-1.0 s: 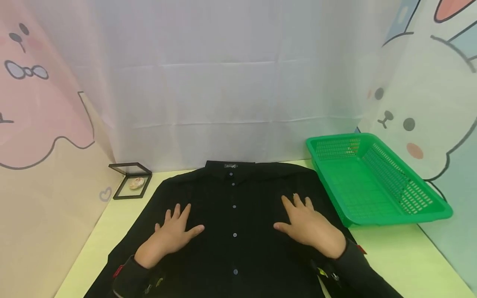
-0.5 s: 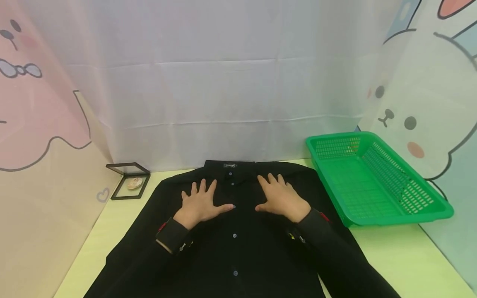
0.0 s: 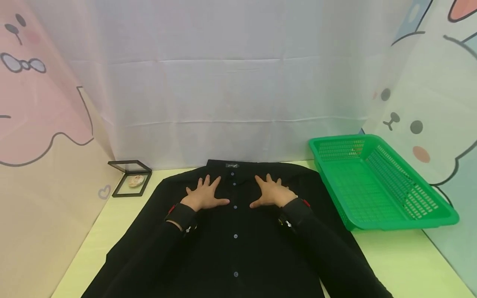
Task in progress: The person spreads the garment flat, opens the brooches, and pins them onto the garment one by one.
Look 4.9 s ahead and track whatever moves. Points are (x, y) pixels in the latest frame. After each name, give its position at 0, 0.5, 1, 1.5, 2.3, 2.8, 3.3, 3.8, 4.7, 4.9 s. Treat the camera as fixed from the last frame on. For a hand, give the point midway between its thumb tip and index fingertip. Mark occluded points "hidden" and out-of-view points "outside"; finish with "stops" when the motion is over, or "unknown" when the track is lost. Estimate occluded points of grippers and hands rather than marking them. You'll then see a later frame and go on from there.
left hand: (223, 189) (225, 190) (225, 197) (223, 258) (202, 278) (214, 279) (244, 255) (231, 222) (199, 224) (185, 219)
right hand: (252, 191) (252, 187) (249, 201) (264, 255) (280, 278) (279, 271) (260, 244) (257, 220) stops

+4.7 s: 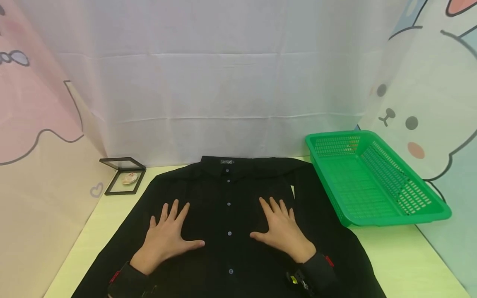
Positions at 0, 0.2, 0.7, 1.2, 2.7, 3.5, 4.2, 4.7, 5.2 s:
round cream pin brooch: (130, 178) (130, 178) (130, 178) (130, 178) (139, 176) (130, 181) (139, 176) (192, 200) (241, 241)
left hand: (195, 222) (181, 217) (157, 202) (140, 193) (139, 179) (129, 182) (139, 176) (191, 205) (237, 243)

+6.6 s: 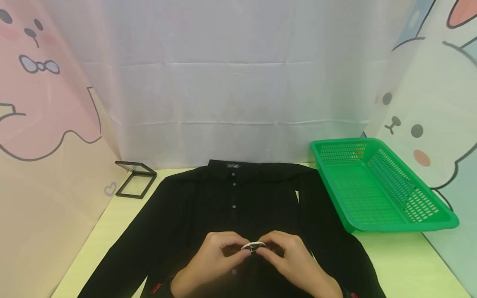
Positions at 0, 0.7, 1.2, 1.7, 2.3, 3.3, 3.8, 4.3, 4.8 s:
round cream pin brooch: (253, 246) (259, 242) (256, 248) (255, 244) (238, 236) (245, 264) (254, 265) (256, 260) (259, 264)
left hand: (251, 250) (256, 242) (258, 249) (253, 241) (237, 236) (247, 262) (256, 265) stops
right hand: (255, 250) (261, 250) (259, 250) (262, 248) (274, 241) (271, 253) (255, 263) (254, 266) (252, 270)

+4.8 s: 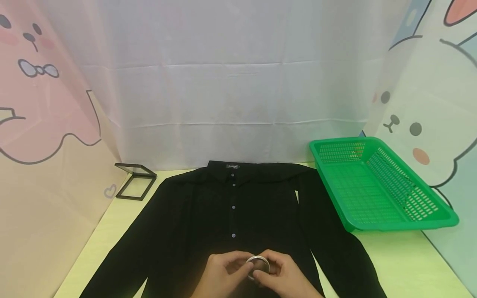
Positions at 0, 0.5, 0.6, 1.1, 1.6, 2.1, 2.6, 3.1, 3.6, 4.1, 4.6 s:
round cream pin brooch: (258, 264) (259, 262) (259, 262) (257, 266) (255, 264) (249, 251) (248, 243) (249, 243) (248, 248) (250, 249) (250, 255)
left hand: (254, 263) (253, 265) (253, 265) (254, 262) (255, 260) (244, 247) (244, 241) (245, 242) (245, 245) (248, 250) (251, 257)
right hand: (252, 270) (253, 266) (254, 265) (254, 261) (252, 261) (250, 251) (245, 242) (246, 241) (246, 243) (249, 245) (250, 249)

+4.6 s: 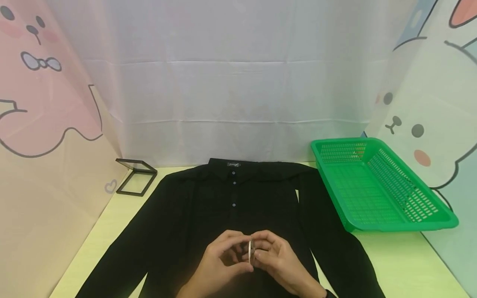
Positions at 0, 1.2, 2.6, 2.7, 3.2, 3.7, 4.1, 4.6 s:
round cream pin brooch: (250, 252) (229, 258) (208, 224) (207, 221) (204, 213) (205, 212) (206, 212) (202, 207)
left hand: (252, 255) (235, 257) (214, 223) (213, 220) (211, 212) (212, 211) (212, 211) (208, 206)
right hand: (251, 246) (253, 245) (258, 215) (257, 213) (252, 209) (250, 208) (244, 206) (237, 205)

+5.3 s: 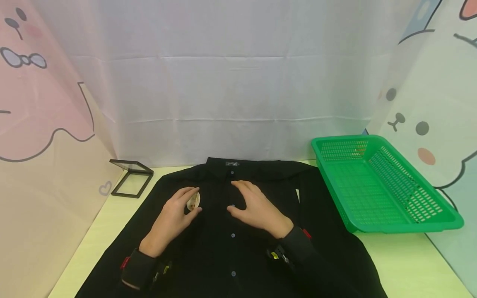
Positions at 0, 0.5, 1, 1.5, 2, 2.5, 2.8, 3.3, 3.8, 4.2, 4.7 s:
round cream pin brooch: (193, 201) (189, 198) (183, 196) (179, 195) (183, 195) (190, 197) (194, 200) (199, 203) stops
left hand: (199, 200) (195, 197) (189, 195) (186, 192) (188, 192) (196, 194) (199, 196) (204, 201) stops
right hand: (230, 195) (232, 188) (236, 182) (237, 180) (239, 179) (232, 184) (225, 190) (218, 196) (210, 203) stops

